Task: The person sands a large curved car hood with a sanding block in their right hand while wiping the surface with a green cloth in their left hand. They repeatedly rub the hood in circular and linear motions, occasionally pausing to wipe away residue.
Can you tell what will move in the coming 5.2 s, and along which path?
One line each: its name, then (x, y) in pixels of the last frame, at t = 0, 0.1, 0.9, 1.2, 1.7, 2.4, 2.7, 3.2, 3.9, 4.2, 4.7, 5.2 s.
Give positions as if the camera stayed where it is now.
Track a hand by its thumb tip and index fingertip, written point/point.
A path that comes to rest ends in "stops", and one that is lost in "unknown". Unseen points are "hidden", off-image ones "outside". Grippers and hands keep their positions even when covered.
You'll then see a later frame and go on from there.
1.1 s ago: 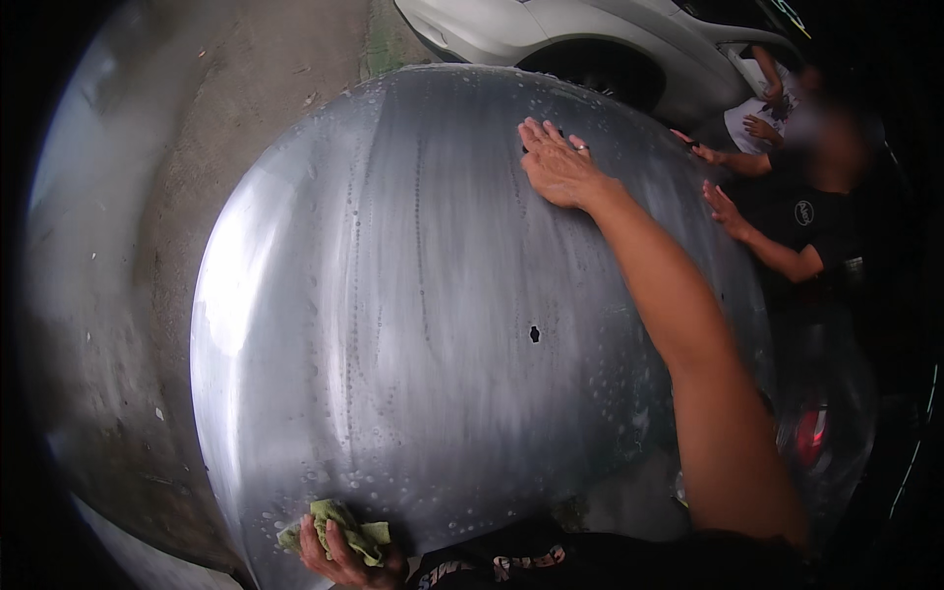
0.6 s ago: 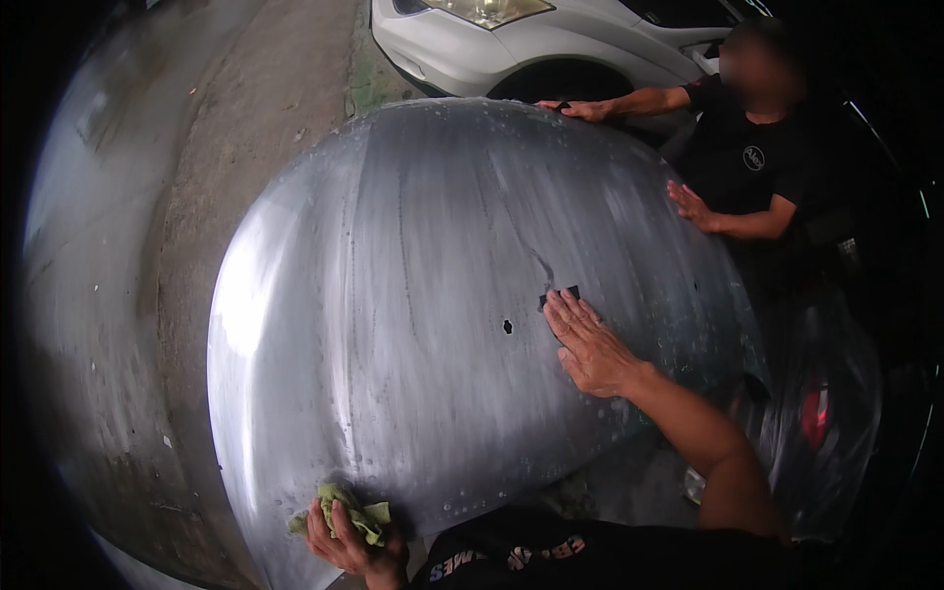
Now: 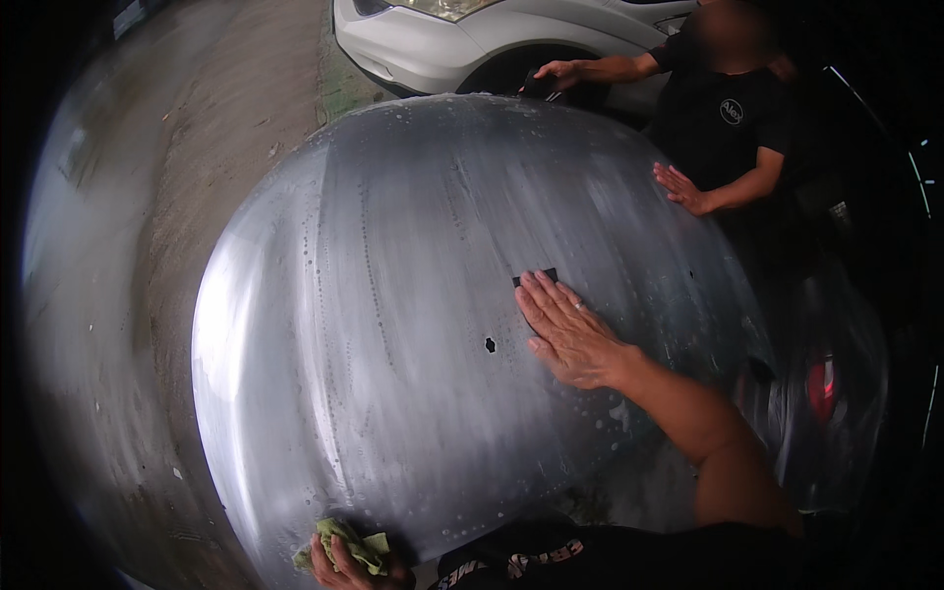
black sandpaper pad: (538, 291) (555, 324) (542, 187) (539, 167) (544, 191) (534, 211) (539, 151) (537, 147) (541, 205) (561, 262) (523, 223) (542, 277)
right hand: (529, 327)/(519, 276) (549, 362)/(536, 311) (543, 206)/(531, 180) (539, 193)/(528, 165) (541, 205)/(531, 177) (534, 222)/(522, 191) (527, 165)/(525, 142) (526, 171)/(522, 147) (531, 235)/(525, 199) (555, 299)/(541, 256) (515, 254)/(508, 213) (543, 315)/(529, 270)

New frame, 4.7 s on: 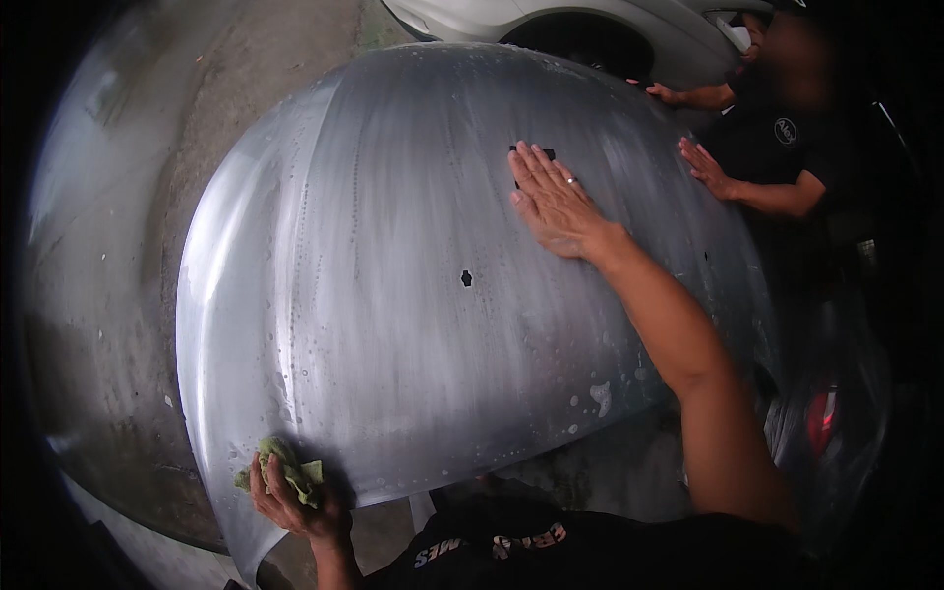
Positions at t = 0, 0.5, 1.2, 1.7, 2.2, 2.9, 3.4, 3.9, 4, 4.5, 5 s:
black sandpaper pad: (533, 164) (544, 220) (558, 237) (559, 256) (609, 214) (551, 331) (534, 246) (533, 264) (526, 238) (528, 244) (532, 254)
right hand: (518, 194)/(519, 153) (538, 260)/(531, 212) (557, 268)/(541, 217) (552, 287)/(541, 234) (633, 195)/(603, 176) (543, 369)/(537, 320) (534, 304)/(528, 244) (539, 304)/(526, 241) (535, 295)/(523, 232) (536, 298)/(527, 239) (539, 301)/(531, 238)

